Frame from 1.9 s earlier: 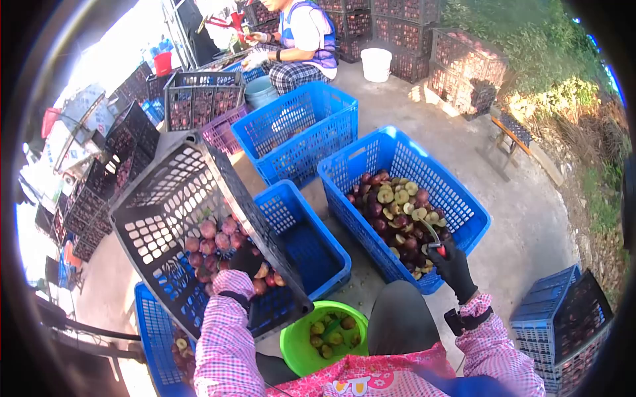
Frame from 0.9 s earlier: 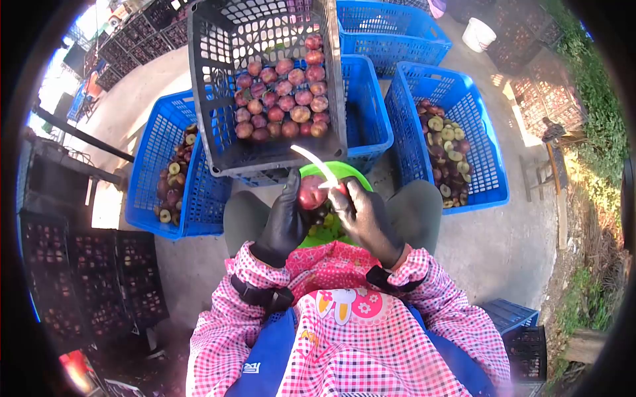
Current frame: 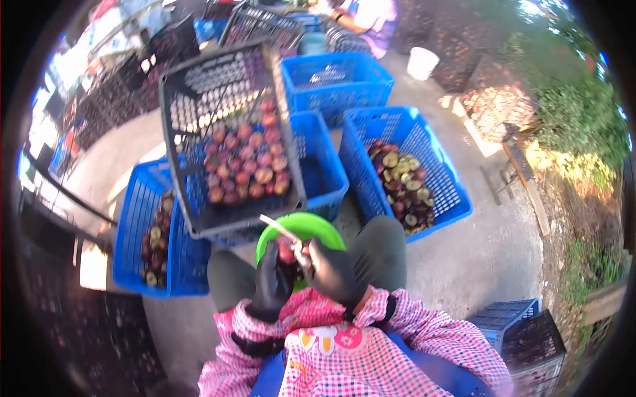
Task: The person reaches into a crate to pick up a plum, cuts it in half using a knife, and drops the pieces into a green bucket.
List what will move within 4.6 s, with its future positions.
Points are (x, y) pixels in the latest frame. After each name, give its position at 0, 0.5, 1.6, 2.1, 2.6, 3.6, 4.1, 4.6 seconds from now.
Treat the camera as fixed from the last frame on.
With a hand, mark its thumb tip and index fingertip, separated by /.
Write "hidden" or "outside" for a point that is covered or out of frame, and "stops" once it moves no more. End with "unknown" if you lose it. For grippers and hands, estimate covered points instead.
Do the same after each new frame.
curved knife with red handle: (291, 238) (288, 237) (308, 227) (291, 256) (290, 258) (285, 256) stops
dark red plum: (286, 251) (281, 252) (270, 243) (274, 250) (279, 255) (281, 249) (280, 252) (276, 253)
left hand: (268, 242)/(293, 236) (276, 247)/(292, 239) (265, 246)/(268, 229) (273, 254)/(276, 240) (282, 258)/(283, 245) (280, 252)/(279, 237) (273, 257)/(276, 239) (281, 260)/(272, 242)
right hand: (299, 254)/(308, 254) (303, 257)/(306, 256) (312, 249)/(306, 247) (296, 273)/(305, 270) (295, 274)/(304, 270) (294, 274)/(300, 268) (291, 276)/(298, 270) (287, 276)/(291, 272)

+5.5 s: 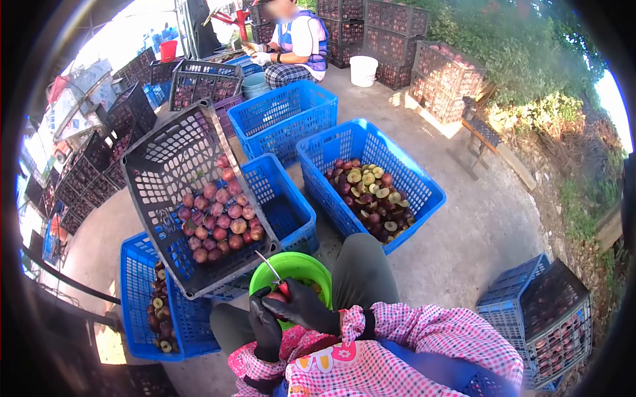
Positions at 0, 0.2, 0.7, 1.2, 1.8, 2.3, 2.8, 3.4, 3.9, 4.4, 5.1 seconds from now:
curved knife with red handle: (275, 276) (271, 280) (271, 280) (261, 299) (268, 289) (273, 281) (267, 285) (266, 290) (259, 311) (258, 319) (285, 238)
dark red plum: (275, 300) (273, 303) (273, 305) (271, 313) (275, 308) (274, 303) (272, 305) (276, 307) (276, 315) (275, 318) (271, 302)
left hand: (254, 304)/(268, 293) (251, 303)/(269, 295) (247, 303)/(268, 302) (274, 313)/(253, 295) (248, 302)/(277, 299) (248, 300)/(270, 297) (247, 303)/(269, 302) (251, 300)/(268, 299) (254, 296)/(273, 295) (259, 297)/(277, 293) (272, 301)/(266, 280)
right hand: (266, 308)/(274, 291) (266, 310)/(274, 291) (264, 316)/(274, 294) (267, 330)/(268, 293) (266, 319)/(273, 291) (266, 317)/(276, 288) (265, 316)/(273, 288) (265, 316)/(270, 289) (270, 323)/(277, 302) (271, 326)/(275, 306) (291, 259)/(279, 263)

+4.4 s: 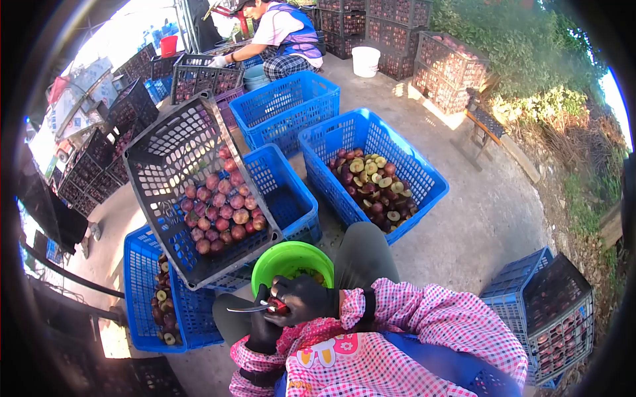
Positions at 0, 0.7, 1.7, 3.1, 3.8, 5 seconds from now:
curved knife with red handle: (258, 308) (286, 227) (267, 244) (352, 160) (273, 260) (266, 282)
dark red plum: (275, 307) (272, 291) (249, 319) hidden hidden hidden
red-yellow plum: hidden hidden hidden (217, 199) (261, 286) (262, 295)
left hand: (260, 286)/(278, 282) (272, 290)/(266, 269) (224, 296)/(236, 291) (205, 203)/(217, 195) (262, 300)/(249, 274) (253, 296)/(265, 284)
right hand: (271, 315)/(275, 295) (292, 248)/(280, 252) (276, 272)/(274, 259) (359, 175)/(348, 175) (271, 284)/(270, 274) (277, 300)/(286, 296)

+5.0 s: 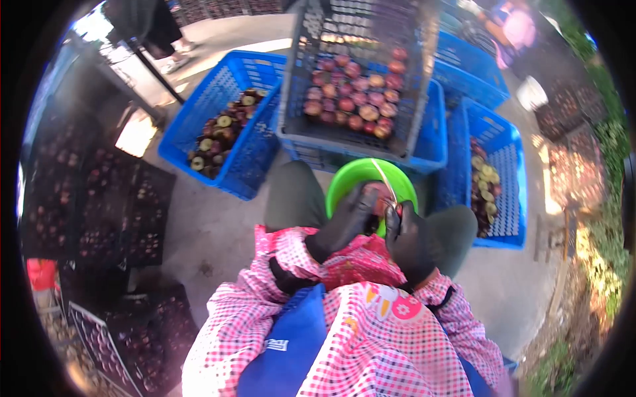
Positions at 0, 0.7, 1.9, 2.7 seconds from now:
curved knife with red handle: (389, 189) (386, 194) (382, 202) (386, 199)
red-yellow plum: (376, 198) (366, 177) (379, 186) (386, 192)
left hand: (372, 191)/(383, 189) (351, 170)/(373, 168) (361, 172)/(382, 173) (390, 207)/(388, 173)

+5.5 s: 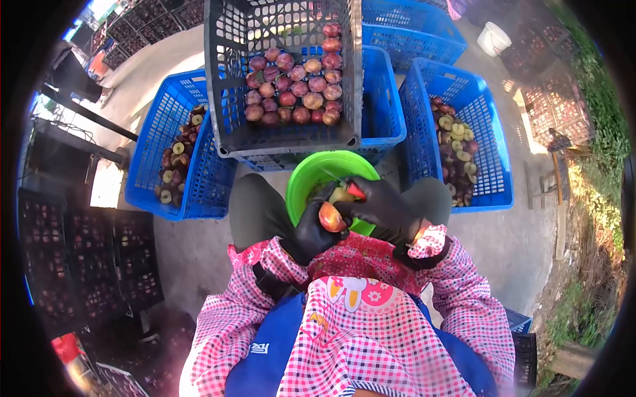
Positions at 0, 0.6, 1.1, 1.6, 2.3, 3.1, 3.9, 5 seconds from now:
curved knife with red handle: (343, 183) (494, 134) (483, 142) (338, 158) (323, 200) (327, 194) (315, 199) (325, 200)
pinkish-red plum: (254, 113) (254, 113) (269, 131) (303, 172) (318, 216) (301, 189) (308, 197) (317, 197)
left hand: (344, 222)/(333, 183) (243, 102)/(230, 84) (260, 104)/(258, 95) (282, 182)/(305, 160) (307, 199)/(329, 200) (283, 183)/(304, 168) (305, 198)/(314, 174) (316, 194)/(319, 170)
right hand: (338, 207)/(344, 183) (480, 132)/(486, 127) (472, 148)/(470, 147) (344, 184)/(339, 177) (334, 226)/(344, 222) (330, 216)/(331, 212) (316, 222)/(323, 207) (323, 223)/(327, 211)

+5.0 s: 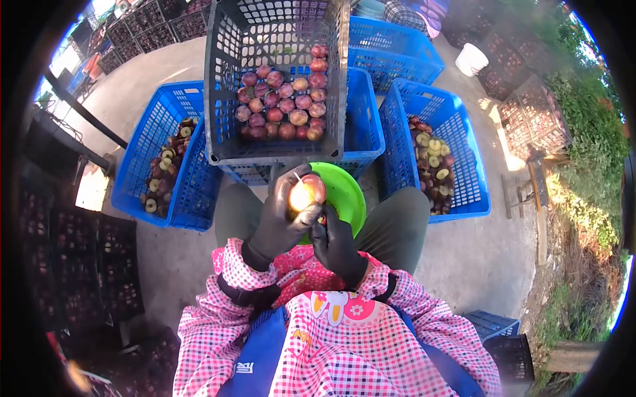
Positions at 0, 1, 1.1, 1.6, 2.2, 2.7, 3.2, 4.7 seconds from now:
curved knife with red handle: (312, 201) (308, 208) (327, 200) (332, 189) (323, 207) (311, 232) (366, 165) (461, 156)
pinkish-red plum: (307, 194) (296, 177) (280, 179) (319, 213) (321, 223) (317, 234) (309, 208) hidden
left hand: (306, 191)/(308, 172) (280, 181)/(298, 173) (274, 177)/(290, 171) (298, 199)/(314, 192) (315, 200)/(338, 206) (317, 225)/(339, 225) (295, 192)/(322, 197) (297, 69)/(300, 72)
right hand: (310, 222)/(314, 212) (311, 231)/(305, 229) (322, 227)/(314, 218) (306, 224)/(323, 203) (307, 238)/(323, 213) (314, 248)/(319, 225) (352, 186)/(336, 186) (452, 169)/(445, 164)

